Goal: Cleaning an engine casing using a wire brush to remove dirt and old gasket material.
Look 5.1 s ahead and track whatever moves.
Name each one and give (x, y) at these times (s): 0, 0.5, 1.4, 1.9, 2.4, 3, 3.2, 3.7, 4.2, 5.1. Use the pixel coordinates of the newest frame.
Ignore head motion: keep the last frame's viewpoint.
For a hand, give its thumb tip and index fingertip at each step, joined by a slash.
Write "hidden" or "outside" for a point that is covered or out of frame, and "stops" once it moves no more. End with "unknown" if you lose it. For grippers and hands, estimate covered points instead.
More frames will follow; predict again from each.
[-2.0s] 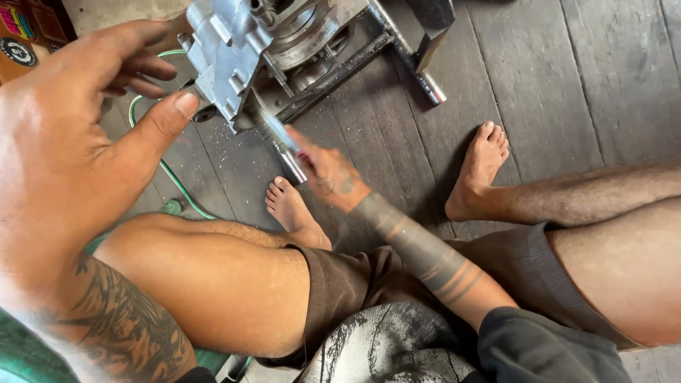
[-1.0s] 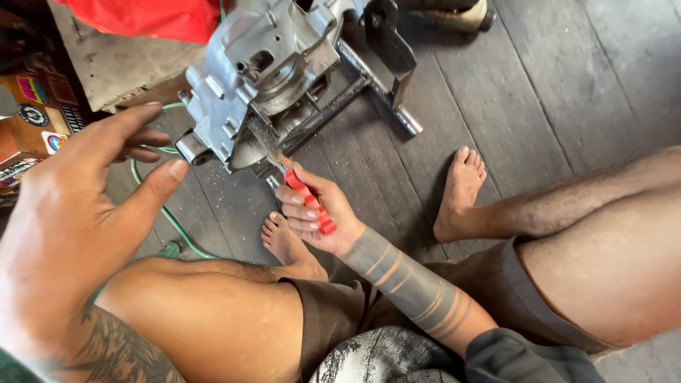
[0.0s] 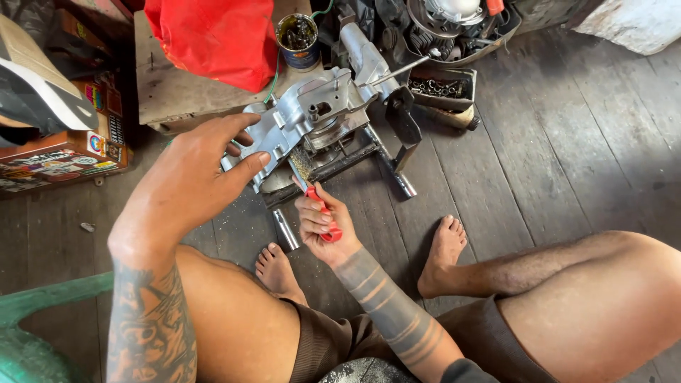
wire brush with red handle: (306, 188) (320, 206) (312, 200) (305, 193) (305, 202) (297, 170) (298, 187) (293, 208) (338, 199) (342, 190)
left hand: (261, 158)/(259, 117) (258, 161)/(259, 113) (247, 172)/(241, 127) (259, 171)/(254, 124) (257, 162)/(255, 117) (266, 166)/(263, 129) (269, 167)/(263, 128) (257, 170)/(246, 131) (262, 176)/(254, 132) (266, 175)/(264, 141)
right hand: (318, 189)/(299, 179) (330, 208)/(306, 190) (325, 204)/(311, 197) (316, 192)/(293, 176) (308, 218)/(302, 193) (298, 191)/(286, 160) (319, 213)/(301, 186) (301, 220)/(296, 195) (344, 229)/(340, 199) (347, 214)/(343, 193)

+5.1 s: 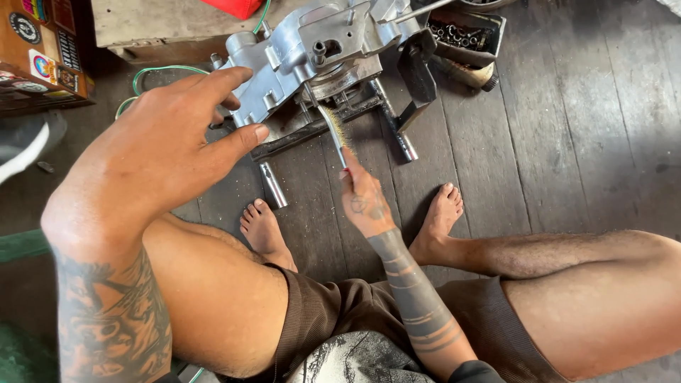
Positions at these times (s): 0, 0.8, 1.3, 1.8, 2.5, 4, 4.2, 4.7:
left hand: (256, 134)/(254, 87) (322, 185)/(310, 163) (325, 119)/(321, 126) (324, 111)/(320, 118) (323, 114)/(319, 120) (318, 111)/(318, 117) (321, 108)/(321, 114) (315, 112)/(312, 118)

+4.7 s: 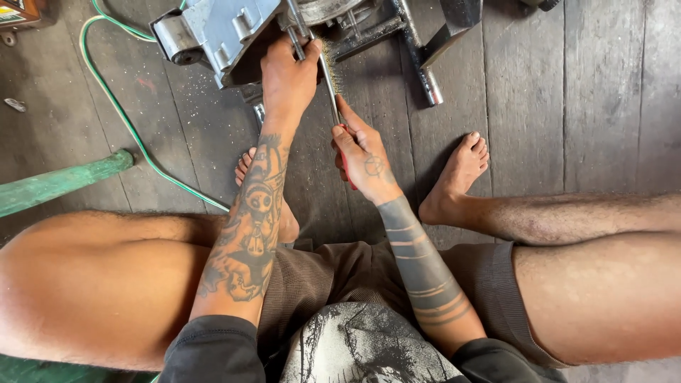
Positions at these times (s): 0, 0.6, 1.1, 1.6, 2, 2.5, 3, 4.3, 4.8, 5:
wire brush with red handle: (334, 106) (342, 97) (337, 105) (340, 97) (339, 104) (336, 103) (335, 103) (335, 105) (342, 110) (328, 129)
left hand: (316, 40)/(312, 50) (324, 37)/(320, 50) (317, 41)/(312, 61) (318, 41)/(319, 49) (323, 46)/(314, 55) (324, 47)/(323, 56) (321, 47)/(322, 57) (311, 54)/(305, 57) (336, 135)/(310, 149) (269, 73)/(251, 90)
right hand: (338, 128)/(340, 95) (342, 136)/(347, 98) (341, 127)/(342, 94) (340, 134)/(345, 97) (340, 138)/(346, 102) (342, 136)/(345, 100) (336, 134)/(341, 102) (335, 139)/(339, 109) (352, 140)/(344, 112) (342, 153)/(337, 118)

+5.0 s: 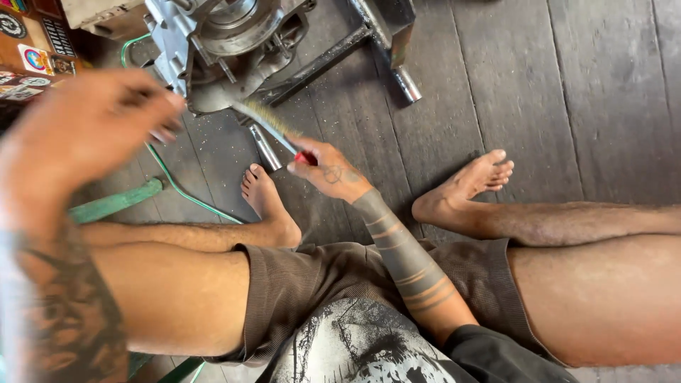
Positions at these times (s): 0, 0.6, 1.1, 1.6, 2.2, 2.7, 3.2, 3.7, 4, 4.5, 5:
wire brush with red handle: (281, 137) (368, 124) (357, 80) (353, 78) (341, 53) (337, 49) (346, 63) (333, 80) (297, 134) (303, 110) (309, 97)
left hand: (182, 98)/(179, 113) (196, 56)/(170, 15) (185, 55)/(162, 23) (189, 57)/(168, 26) (188, 55)/(171, 24) (194, 47)/(166, 31) (194, 45)/(171, 35) (188, 53)/(169, 29) (194, 49)/(172, 42) (196, 44)/(175, 42) (198, 47)/(167, 36)
right hand: (295, 158)/(291, 127) (376, 150)/(368, 124) (344, 105)/(348, 102) (341, 102)/(344, 109) (325, 79)/(329, 85) (318, 73)/(318, 76) (327, 79)/(325, 85) (318, 91)/(318, 102) (305, 143)/(309, 139) (306, 125)/(310, 116) (312, 117)/(317, 111)

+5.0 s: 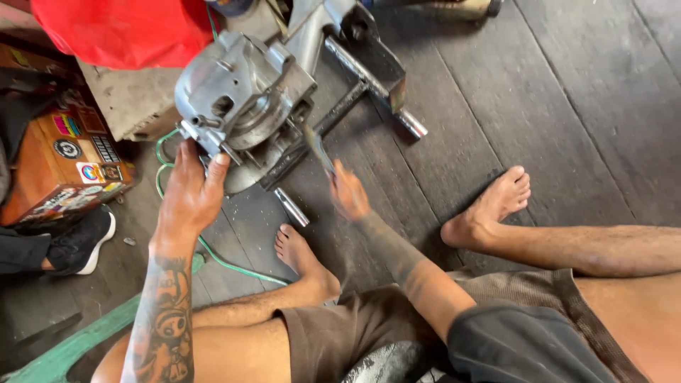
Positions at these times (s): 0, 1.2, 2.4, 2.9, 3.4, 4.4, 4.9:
wire brush with red handle: (323, 159) (310, 181) (361, 183) (311, 180) (308, 170) (291, 129) (302, 169)
left hand: (227, 152)/(198, 145) (205, 143)/(197, 145) (198, 152)/(194, 155) (198, 150)/(191, 155) (200, 146)/(192, 151) (248, 172)/(162, 95) (230, 180)/(160, 98)
right hand: (329, 175)/(332, 169) (316, 196)/(321, 204) (354, 225)/(363, 191) (320, 207)/(320, 180) (315, 205)/(317, 179) (280, 175)/(298, 144) (322, 206)/(329, 174)

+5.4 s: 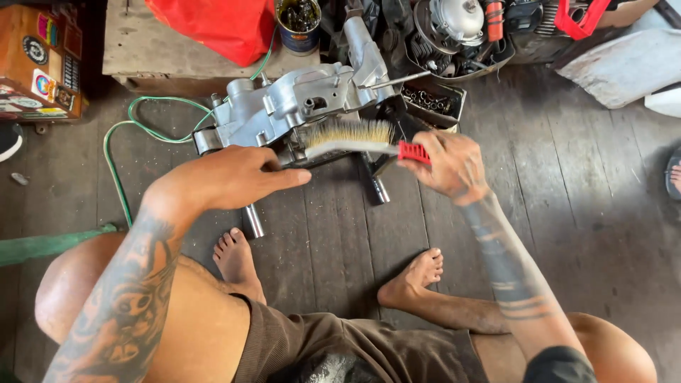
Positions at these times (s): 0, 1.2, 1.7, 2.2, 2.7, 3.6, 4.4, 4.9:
wire brush with red handle: (372, 147) (372, 144) (397, 138) (372, 142) (371, 136) (369, 140) (405, 138) (391, 137)
left hand: (316, 180)/(274, 175) (298, 187)/(233, 86) (305, 194)/(248, 96) (289, 196)/(224, 102) (290, 195)/(231, 102) (264, 215)/(229, 148) (275, 220)/(241, 152) (271, 222)/(240, 154)
right hand: (401, 167)/(418, 144) (389, 157)/(408, 143) (411, 154)/(428, 137) (393, 150)/(415, 144) (396, 146)/(417, 136) (392, 149)/(414, 140) (418, 146)/(437, 140) (408, 149)/(428, 139)

